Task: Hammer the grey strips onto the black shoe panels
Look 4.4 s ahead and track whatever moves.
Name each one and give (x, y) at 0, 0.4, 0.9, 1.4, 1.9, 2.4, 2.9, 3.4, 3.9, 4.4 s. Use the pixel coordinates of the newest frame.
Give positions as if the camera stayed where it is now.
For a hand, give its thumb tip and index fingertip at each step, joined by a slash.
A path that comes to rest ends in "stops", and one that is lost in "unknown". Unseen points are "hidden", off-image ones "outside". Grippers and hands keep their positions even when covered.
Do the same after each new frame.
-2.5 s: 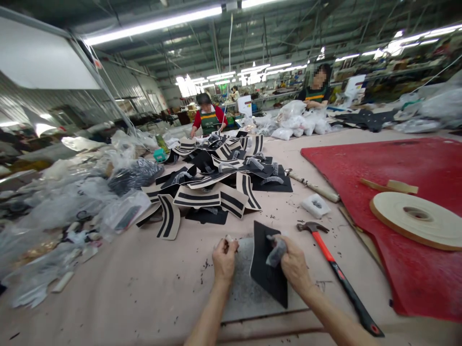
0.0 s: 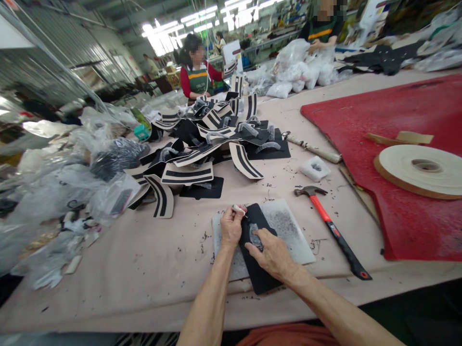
claw hammer with orange and black handle: (330, 224) (330, 224) (328, 222) (300, 198) (293, 196) (325, 225) (328, 229) stops
small white lighter: (238, 210) (239, 210) (244, 210) (244, 210) (244, 211) (245, 212) (227, 206) (215, 206) (247, 204) (250, 205)
left hand: (242, 210)/(241, 207) (243, 211)/(244, 210) (246, 214)/(249, 211) (247, 215)/(250, 213) (247, 216)/(250, 213) (248, 216)/(250, 213) (232, 205)/(232, 208) (222, 206)/(222, 207) (251, 205)/(251, 204) (252, 208)/(253, 206)
right hand: (249, 243)/(252, 236) (249, 244)/(252, 237) (314, 224)/(319, 218) (297, 212)/(304, 219) (291, 200)/(298, 206) (321, 225)/(323, 228) (257, 239)/(253, 240) (259, 228)/(259, 220) (257, 231)/(260, 222) (257, 232)/(259, 222)

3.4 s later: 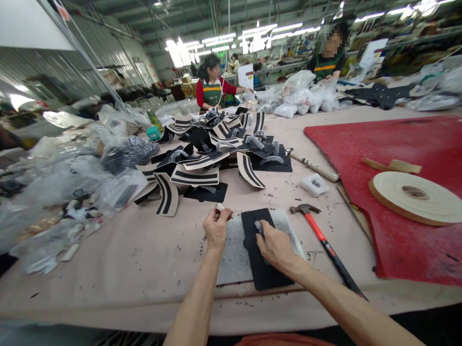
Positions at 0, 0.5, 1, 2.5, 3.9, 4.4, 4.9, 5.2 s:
claw hammer with orange and black handle: (323, 241) (323, 241) (323, 241) (304, 222) (331, 244) stops
black panel with grey strip and striped back: (248, 171) (248, 171) (248, 171) (248, 171) (248, 171) (247, 171) (253, 207) (259, 239)
small white lighter: (221, 208) (249, 210) (252, 211) (255, 214) (224, 225) stops
left hand: (227, 208)/(226, 210) (253, 211)/(253, 210) (254, 214)/(255, 213) (257, 220)/(260, 221) (227, 224)/(231, 231) unknown
right hand: (259, 233)/(260, 226) (257, 236)/(260, 229) (257, 236)/(259, 228) (306, 230)/(314, 239) (194, 234)/(187, 224) (249, 175)/(250, 179) unknown

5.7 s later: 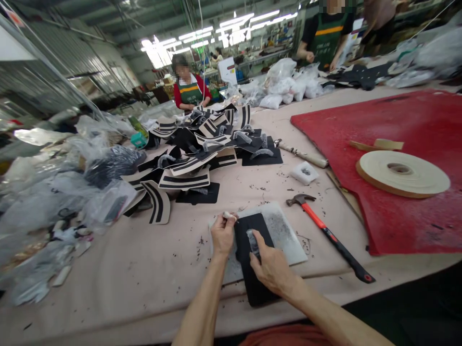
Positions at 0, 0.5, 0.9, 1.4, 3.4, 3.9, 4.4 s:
claw hammer with orange and black handle: (326, 231) (326, 231) (326, 231) (324, 231) hidden hidden (293, 237)
small white lighter: (228, 215) (242, 218) (244, 217) (247, 219) hidden hidden (194, 233)
left hand: (233, 216)/(233, 215) (246, 218)/(245, 216) (247, 219)/(247, 217) (251, 223)/(253, 221) unknown
right hand: (255, 252)/(254, 230) (257, 250)/(254, 237) (255, 250)/(253, 235) (322, 234)/(326, 237) unknown

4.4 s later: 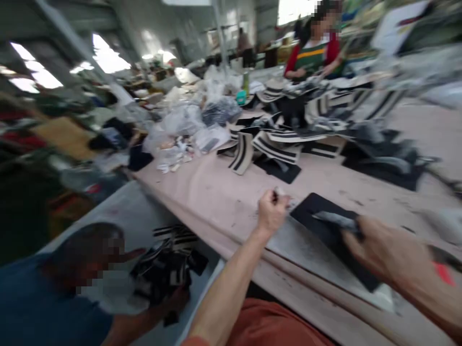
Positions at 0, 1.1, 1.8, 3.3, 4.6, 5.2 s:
claw hammer with orange and black handle: (440, 266) (440, 266) (440, 266) (415, 260) hidden hidden
small white lighter: (280, 194) (316, 207) (320, 210) (324, 215) hidden hidden
left hand: (295, 197)/(288, 200) (321, 210)/(320, 210) (326, 217)/(326, 218) (323, 221)/(328, 223) unknown

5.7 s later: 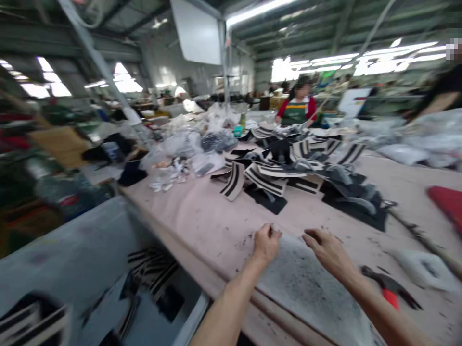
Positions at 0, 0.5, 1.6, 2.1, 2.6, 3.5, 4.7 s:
claw hammer with orange and black handle: (393, 303) (393, 303) (393, 303) (393, 303) (393, 303) (369, 282) (414, 344)
black panel with grey strip and striped back: (356, 209) (363, 203) (303, 284) (304, 288) (306, 288) (308, 291) (307, 292)
small white lighter: (275, 229) (276, 228) (280, 226) (303, 239) (306, 241) (310, 246) (301, 235)
left hand: (281, 233)/(280, 236) (282, 231)/(278, 231) (285, 230)/(283, 231) (308, 242)/(307, 241) (309, 245)/(311, 244) (311, 250)/(315, 253) (309, 241)/(304, 243)
right hand: (306, 234)/(304, 234) (352, 200)/(362, 193) (299, 275)/(305, 264) (300, 274)/(303, 268) (309, 277)/(309, 265) (368, 285)/(375, 297) (310, 286)/(297, 278)

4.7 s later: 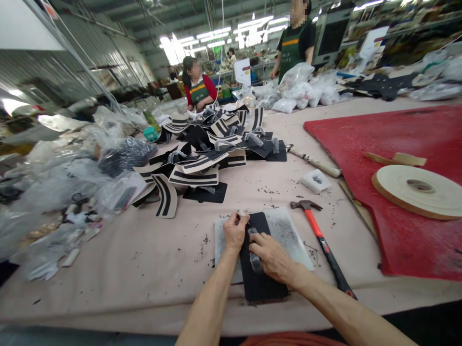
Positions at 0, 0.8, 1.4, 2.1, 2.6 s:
claw hammer with orange and black handle: (321, 240) (321, 240) (321, 240) (324, 240) (295, 234)
small white lighter: (240, 214) (244, 212) (250, 216) (253, 217) (254, 221)
left hand: (247, 215)/(245, 219) (250, 213)/(248, 212) (254, 217)/(253, 216) (255, 222)/(259, 221) (256, 224)/(259, 223)
right hand: (261, 253)/(250, 253) (260, 233)/(260, 225) (257, 246)/(259, 238) (322, 244)/(324, 243) (298, 235)/(306, 242)

